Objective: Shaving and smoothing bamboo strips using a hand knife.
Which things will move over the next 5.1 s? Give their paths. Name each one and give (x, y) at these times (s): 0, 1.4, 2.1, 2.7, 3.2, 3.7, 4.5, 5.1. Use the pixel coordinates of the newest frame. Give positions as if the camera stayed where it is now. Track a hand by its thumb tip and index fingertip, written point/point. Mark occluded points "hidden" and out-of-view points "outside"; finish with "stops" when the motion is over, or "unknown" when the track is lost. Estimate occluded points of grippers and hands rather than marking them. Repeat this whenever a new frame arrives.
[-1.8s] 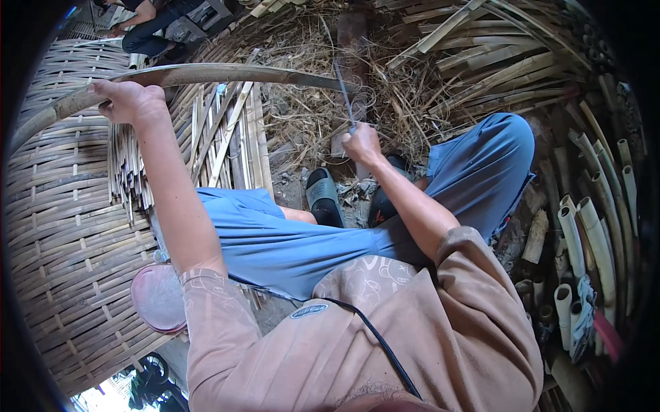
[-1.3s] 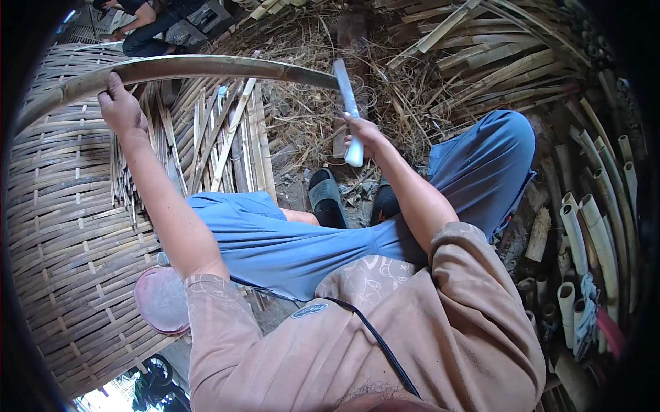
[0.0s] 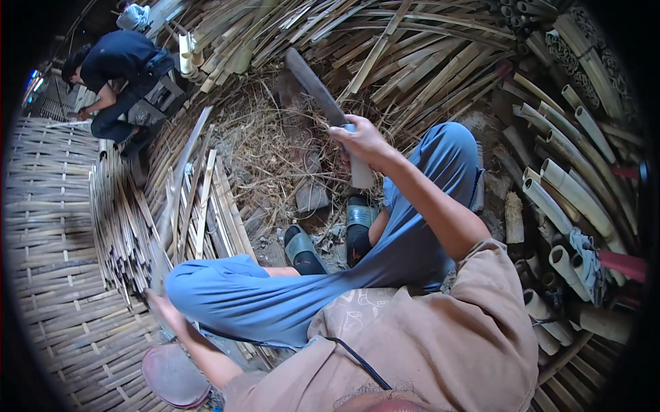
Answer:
long hand knife: (328, 107) (405, 90) (386, 89) (287, 143) (264, 127) (287, 155) (311, 150) (315, 157)
greenish split bamboo strip: (165, 225) (193, 213) stops
tan split bamboo strip: hidden (243, 112) (149, 136) (130, 129) (155, 125) (182, 100) (188, 93) (194, 94)
left hand: (156, 290)/(153, 287) (220, 124)/(228, 127) (36, 185)/(38, 181) (87, 110)/(83, 106) (118, 99)/(123, 101) (135, 64)/(141, 61) (142, 47)/(148, 48) (143, 46)/(147, 49)
right hand: (329, 130)/(331, 129) (400, 91)/(402, 95) (377, 101)/(380, 103) (312, 169)/(318, 160) (296, 155)/(296, 148) (303, 175)/(307, 170) (321, 177)/(327, 174) (320, 180)/(324, 180)

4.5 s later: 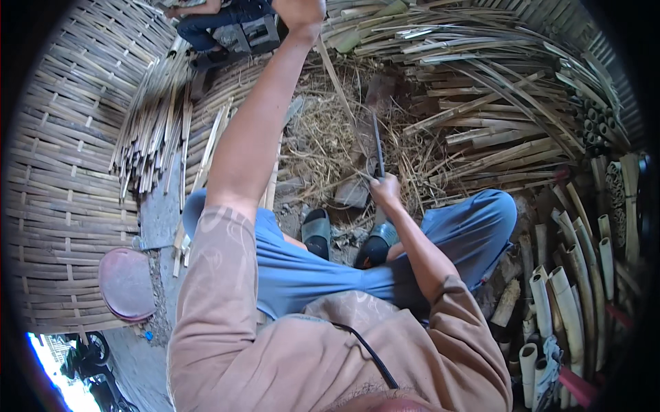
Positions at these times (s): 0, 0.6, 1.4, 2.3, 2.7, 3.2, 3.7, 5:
long hand knife: (378, 152) (380, 160) (359, 137) (343, 156) (362, 171) (359, 171) (311, 133) (339, 152)
tan split bamboo strip: (318, 41) (322, 46) (302, 52) (243, 87) (237, 94) (236, 90) (247, 73) (256, 76)
left hand: outside outside outside (193, 56)/(185, 61) (188, 66)/(179, 72) (186, 64)/(184, 67) (212, 43)/(221, 44) (219, 43)/(227, 40)
right hand: (374, 180)/(380, 181) (373, 182)/(376, 184) (362, 171)/(364, 168) (346, 183)/(351, 177) (372, 190)/(376, 188) (357, 191)/(360, 188) (325, 180)/(329, 175) (343, 182)/(346, 177)

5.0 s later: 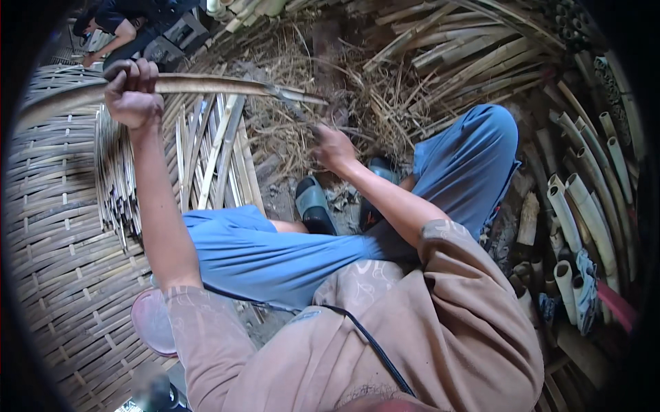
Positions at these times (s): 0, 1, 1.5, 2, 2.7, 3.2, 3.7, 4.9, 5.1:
long hand knife: (301, 115) (329, 116) (284, 123) (241, 111) (319, 120) (278, 119) (338, 129) (305, 99) (302, 102)
tan split bamboo strip: (173, 83) (174, 78) (169, 82) (163, 92) (158, 86) (178, 82) (167, 58) (173, 97) (158, 93)
left hand: (121, 75)/(128, 68) (125, 66)/(131, 59) (122, 68)/(128, 69) (123, 79)/(128, 88) (125, 67)/(129, 70) (126, 58)/(119, 67) (207, 39)/(174, 48) (189, 97)/(193, 93) (178, 84)/(183, 82)
right hand: (316, 144)/(318, 138) (341, 145)/(348, 143) (293, 142)/(299, 134) (282, 153)/(284, 146) (329, 145)/(330, 137) (296, 148)/(297, 143) (351, 149)/(352, 145) (320, 131)/(322, 128) (318, 137)/(318, 135)

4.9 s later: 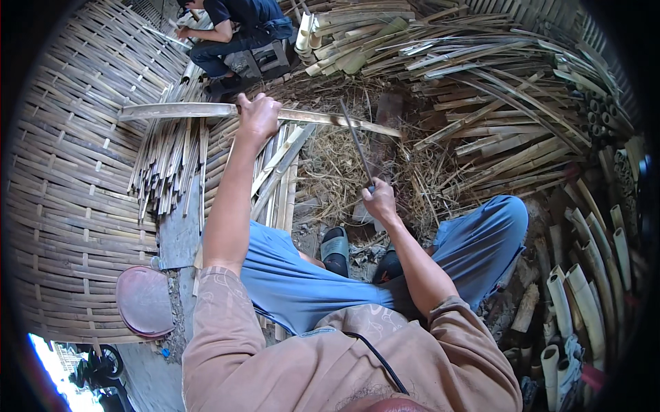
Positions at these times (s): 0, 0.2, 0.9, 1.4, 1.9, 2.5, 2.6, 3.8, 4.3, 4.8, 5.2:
long hand knife: (362, 158) (358, 159) (359, 159) (351, 159) (307, 134) (360, 153) (361, 152) (347, 152) (379, 183) (295, 97) (373, 173)
tan split bamboo strip: (258, 111) (251, 101) (245, 55) (224, 70) (222, 80) (230, 85) (230, 85) (231, 89) (228, 85) (239, 58) (240, 58)
left hand: (271, 118)/(275, 116) (271, 102)/(274, 103) (270, 75)/(254, 56) (199, 62)/(180, 72) (197, 59)/(198, 56) (200, 54)/(200, 59) (199, 55)/(199, 59) (200, 62)/(202, 74) (203, 57)/(206, 70) (190, 37)/(207, 35) (198, 34)/(197, 38)
right hand: (366, 188)/(368, 187) (363, 193)/(363, 192) (362, 192)/(363, 189) (361, 196)/(361, 195) (332, 180)/(334, 176) (360, 182)/(359, 174) (363, 181)/(362, 175) (359, 185)/(360, 182) (381, 195)/(387, 196) (316, 159)/(319, 155) (374, 197)/(380, 197)

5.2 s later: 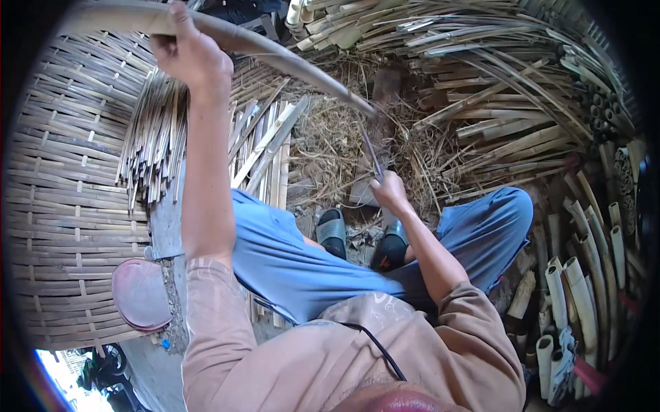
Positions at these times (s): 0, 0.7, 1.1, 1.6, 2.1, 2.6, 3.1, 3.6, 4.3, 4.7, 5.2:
long hand knife: (372, 154) (331, 143) (335, 126) (388, 149) (357, 184) (372, 157) (375, 156) (375, 155) (376, 155) (371, 145) (375, 145)
tan split bamboo strip: (225, 34) (229, 30) (232, 28) (224, 37) (217, 64) (228, 56) (226, 55) (226, 54) (229, 55) (235, 58) (229, 65)
left hand: (175, 10)/(175, 15) outside outside (174, 16)/(186, 5) (134, 41)/(169, 45) (149, 23)/(173, 27) (151, 21)/(177, 25) (153, 21)/(175, 23) (150, 22)/(179, 26) (148, 27)/(178, 34) (141, 37)/(173, 44)
right hand: (373, 180)/(380, 180) (354, 205)/(359, 180) (356, 187)/(360, 166) (387, 170)/(393, 171) (371, 216)/(373, 213) (390, 202)/(398, 193) (394, 202)/(403, 193) (395, 201)/(404, 193) (396, 198)/(404, 191) (382, 178)/(390, 174) (382, 170)/(387, 168)

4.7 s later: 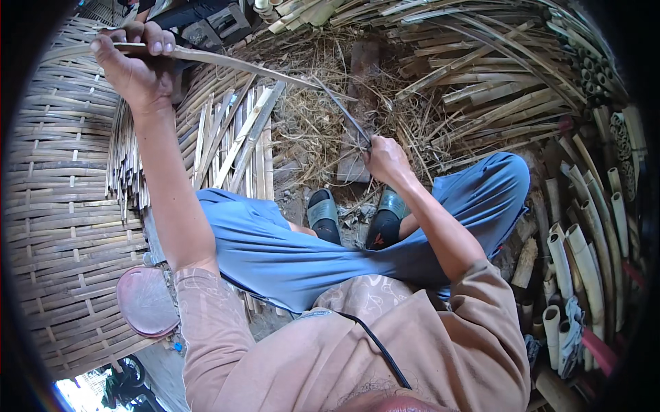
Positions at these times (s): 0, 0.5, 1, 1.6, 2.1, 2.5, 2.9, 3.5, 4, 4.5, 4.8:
long hand knife: (351, 121) (355, 120) (276, 99) (343, 124) (377, 128) (349, 120) (305, 99) (371, 122) (370, 109) (352, 102) (319, 94)
tan split bamboo strip: (186, 54) (181, 61) (183, 58) (175, 58) (173, 60) (168, 69) (171, 65) (180, 69) (191, 67) (187, 74) (192, 70)
left hand: (93, 46)/(126, 43) (87, 59)/(122, 54) (84, 58)/(129, 48) (89, 53)/(123, 54) (91, 54)/(119, 56) (105, 66)/(112, 72) (125, 60)/(119, 73) (123, 78)/(118, 74) (123, 90)/(119, 74) (124, 104)/(118, 83) (120, 105)/(114, 82)
right hand: (366, 153)/(373, 148) (366, 145)/(370, 142) (327, 145)/(327, 139) (354, 144)/(356, 142) (368, 142)/(376, 141) (356, 143)/(361, 141) (341, 140)/(341, 136) (368, 142)/(374, 135) (376, 135)/(380, 133) (375, 128)/(374, 124) (365, 140)/(363, 135)

